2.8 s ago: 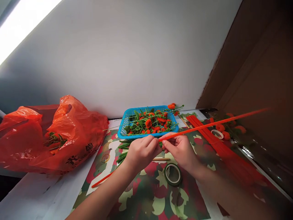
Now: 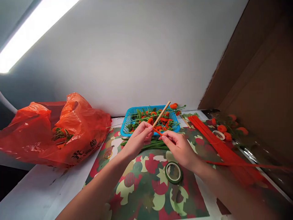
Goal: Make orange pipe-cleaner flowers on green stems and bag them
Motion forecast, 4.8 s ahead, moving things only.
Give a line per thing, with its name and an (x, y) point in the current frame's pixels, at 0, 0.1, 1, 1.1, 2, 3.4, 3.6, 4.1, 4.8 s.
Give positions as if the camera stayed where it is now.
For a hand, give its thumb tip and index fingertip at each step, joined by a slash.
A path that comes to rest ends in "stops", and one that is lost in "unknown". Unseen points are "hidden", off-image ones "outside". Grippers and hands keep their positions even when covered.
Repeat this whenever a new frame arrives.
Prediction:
orange pipe cleaner: (208, 163) (209, 163) (232, 167) (234, 167) (177, 139) (167, 153) (165, 147) (201, 142) (160, 135)
wooden stick: (159, 117) (158, 117) (165, 151) (163, 146) (168, 125) (171, 154) (168, 147) (168, 135) (166, 130)
left hand: (154, 127)/(150, 131) (154, 126)/(150, 131) (164, 151)/(158, 152) (164, 148)/(158, 150) (163, 134)/(156, 140) (170, 149)/(160, 154) (165, 142)/(158, 148) (161, 136)/(159, 142) (160, 129)/(159, 143)
right hand: (162, 135)/(161, 143) (162, 136)/(162, 144) (167, 144)/(168, 151) (166, 144)/(166, 150) (167, 136)/(164, 139) (171, 150)/(171, 154) (168, 142)/(168, 148) (167, 137)/(167, 143) (166, 138)/(163, 139)

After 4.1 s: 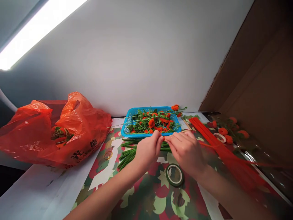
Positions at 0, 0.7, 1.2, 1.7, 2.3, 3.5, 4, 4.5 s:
orange pipe cleaner: (204, 144) (162, 137) (170, 157) (167, 148) (166, 137) (165, 141) (163, 133) (170, 153)
wooden stick: (170, 136) (171, 131) (182, 163) (171, 148) (168, 136) (168, 140) (170, 130) (175, 154)
left hand: (163, 137)/(160, 144) (162, 131)/(161, 145) (169, 152)/(163, 164) (164, 144)/(156, 155) (161, 135)/(157, 146) (163, 138)/(156, 150) (160, 131)/(159, 144) (167, 149)/(161, 161)
right hand: (168, 139)/(169, 145) (168, 139)/(165, 141) (173, 156)/(175, 160) (169, 142)/(172, 149) (168, 140)/(164, 140) (169, 136)/(170, 141) (169, 136)/(165, 137) (171, 149)/(173, 154)

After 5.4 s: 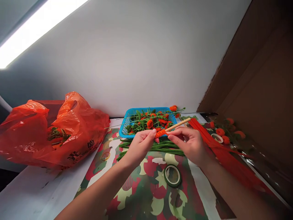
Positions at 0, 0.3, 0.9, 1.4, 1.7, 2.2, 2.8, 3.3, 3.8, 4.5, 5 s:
orange pipe cleaner: (161, 133) (167, 150) (162, 139) (159, 131) (163, 146) (160, 138) (161, 132) (164, 148) (161, 133) (168, 148) (162, 136)
wooden stick: (167, 130) (177, 153) (166, 139) (165, 128) (171, 147) (164, 136) (166, 129) (168, 149) (164, 132) (171, 149) (165, 135)
left hand: (157, 129)/(157, 144) (164, 144)/(156, 158) (158, 136)/(154, 147) (155, 128)/(154, 142) (161, 141)/(153, 154) (157, 135)/(150, 146) (155, 129)/(154, 143) (159, 143)/(150, 154) (155, 132)/(151, 144) (160, 145)/(154, 153) (155, 135)/(148, 144)
right hand: (168, 135)/(166, 135) (171, 151)/(173, 155) (168, 136)/(169, 140) (167, 133)/(167, 138) (168, 147)/(172, 151) (167, 134)/(168, 139) (170, 134)/(170, 137) (170, 143)/(173, 150) (169, 133)/(167, 137) (174, 149)/(177, 151) (171, 133)/(172, 138)

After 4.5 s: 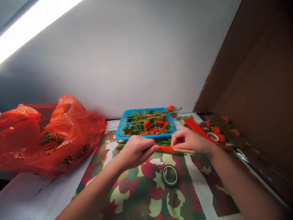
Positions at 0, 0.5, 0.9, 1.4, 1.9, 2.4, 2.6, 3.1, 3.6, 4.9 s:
orange pipe cleaner: (165, 149) (159, 136) (159, 131) (164, 144) (160, 148) (158, 130) (159, 131) (162, 151) (160, 138) (165, 134)
wooden stick: (168, 149) (161, 136) (161, 130) (166, 144) (163, 148) (159, 130) (161, 131) (163, 151) (160, 138) (162, 135)
left hand: (156, 146)/(151, 154) (152, 136)/(145, 146) (152, 130)/(152, 143) (155, 139)/(150, 153) (154, 144)/(144, 154) (149, 128)/(146, 141) (150, 130)/(147, 143) (155, 146)/(143, 156) (152, 136)/(145, 148) (157, 140)/(151, 146)
right hand: (171, 149)/(173, 151) (167, 133)/(168, 139) (168, 132)/(167, 136) (169, 144)/(170, 147) (168, 143)/(171, 148) (168, 130)/(166, 135) (166, 133)/(165, 135) (170, 151)/(170, 153) (168, 133)/(167, 137) (173, 131)/(179, 132)

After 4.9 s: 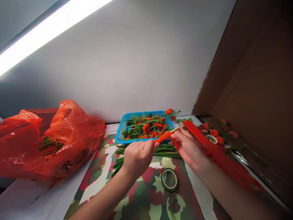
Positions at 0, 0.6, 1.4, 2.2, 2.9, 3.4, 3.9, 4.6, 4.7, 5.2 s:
orange pipe cleaner: (164, 137) (162, 134) (162, 135) (162, 137) (163, 139) (165, 145) (164, 141) (165, 143) stops
wooden stick: (161, 139) (159, 135) (160, 136) (161, 137) (162, 140) (163, 146) (163, 141) (165, 143) stops
left hand: (156, 143)/(150, 150) (151, 140)/(146, 148) (151, 140)/(148, 147) (151, 140)/(145, 152) (152, 142)/(149, 151) (154, 150)/(154, 147) (153, 144)/(151, 146) (155, 144)/(151, 148) stops
right hand: (171, 134)/(177, 135) (171, 133)/(174, 130) (168, 132)/(169, 134) (168, 136)/(165, 134) (172, 137)/(170, 136) (172, 145)/(173, 143) (172, 142)/(171, 139) (173, 143)/(176, 136) (173, 145)/(178, 137) (174, 145)/(179, 135)

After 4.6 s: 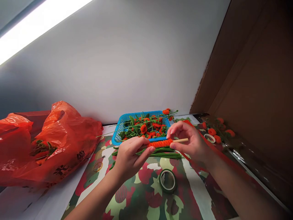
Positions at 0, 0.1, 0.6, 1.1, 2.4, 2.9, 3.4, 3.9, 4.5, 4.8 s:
right hand: (170, 144)/(173, 137) (170, 146)/(175, 138) (171, 146)/(176, 136) (171, 148)/(176, 139) (169, 143)/(173, 143) (169, 146)/(170, 146) (169, 149)/(168, 149) (169, 144)/(167, 140) (169, 141)/(165, 138) (167, 138)/(167, 140)

